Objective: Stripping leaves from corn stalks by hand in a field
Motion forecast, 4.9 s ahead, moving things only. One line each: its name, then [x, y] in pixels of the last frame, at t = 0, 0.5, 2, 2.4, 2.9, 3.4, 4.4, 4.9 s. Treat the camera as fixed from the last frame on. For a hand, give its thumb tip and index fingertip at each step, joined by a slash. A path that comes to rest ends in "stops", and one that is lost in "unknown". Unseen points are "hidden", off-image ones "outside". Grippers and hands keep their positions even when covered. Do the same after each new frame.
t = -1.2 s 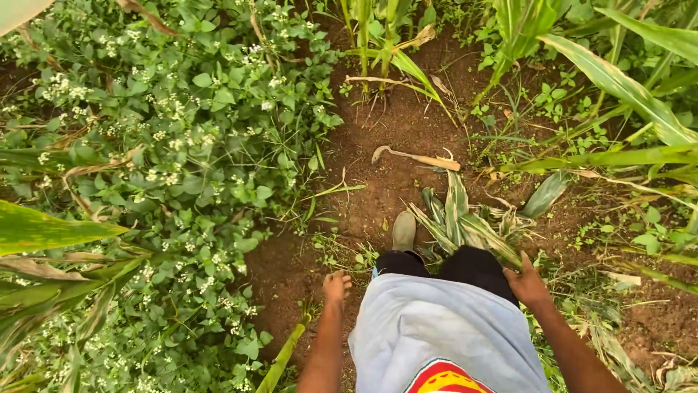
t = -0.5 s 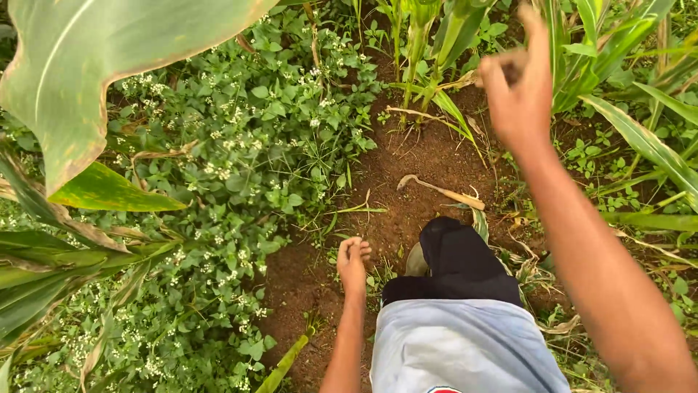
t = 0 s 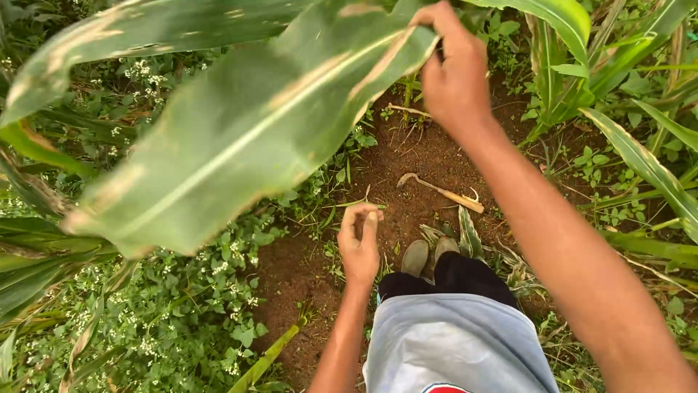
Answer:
broad green corn leaf: [256, 129] [414, 140] [412, 240] [359, 249] [365, 246] [359, 252] [354, 258] [342, 262]
long corn leaf with tan spots: [164, 27] [164, 27] [164, 27] [164, 27] [238, 91] [350, 142] [333, 147] [364, 175]
left hand: [373, 214]/[375, 209] [433, 167]/[396, 116] [441, 210]/[444, 185] [402, 230]/[406, 205] [385, 227]/[392, 207] [374, 229]/[380, 212] [366, 238]/[370, 219] [356, 237]/[362, 221]
right hand: [429, 42]/[408, 33] [431, 113]/[426, 108] [444, 179]/[450, 171] [428, 122]/[431, 104] [364, 20]/[362, 42] [390, 74]/[412, 65] [400, 144]/[392, 147] [419, 209]/[413, 200]

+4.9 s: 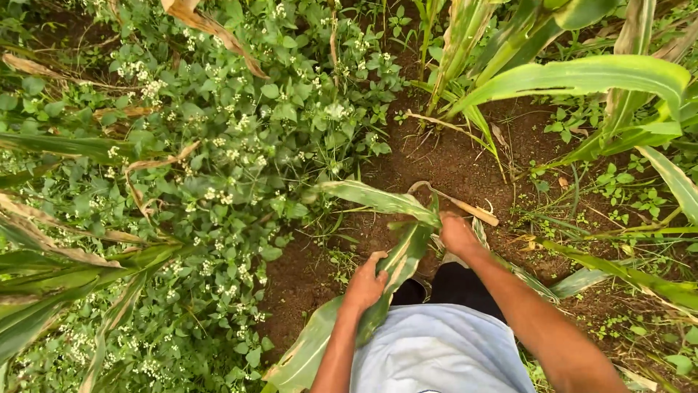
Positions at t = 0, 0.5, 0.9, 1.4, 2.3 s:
broad green corn leaf: [369, 303] [315, 274] [323, 229] [418, 194] [440, 227]
long corn leaf with tan spots: [390, 203] [364, 228] [392, 202] [433, 190] [449, 228]
left hand: [383, 276]/[388, 256] [388, 257]/[378, 254] [393, 244]/[392, 212] [404, 193]/[415, 185] [427, 174]/[433, 186]
right hand: [444, 236]/[437, 225] [396, 238]/[415, 215] [451, 223]/[450, 216] [461, 206]/[444, 180] [448, 249]/[437, 232]

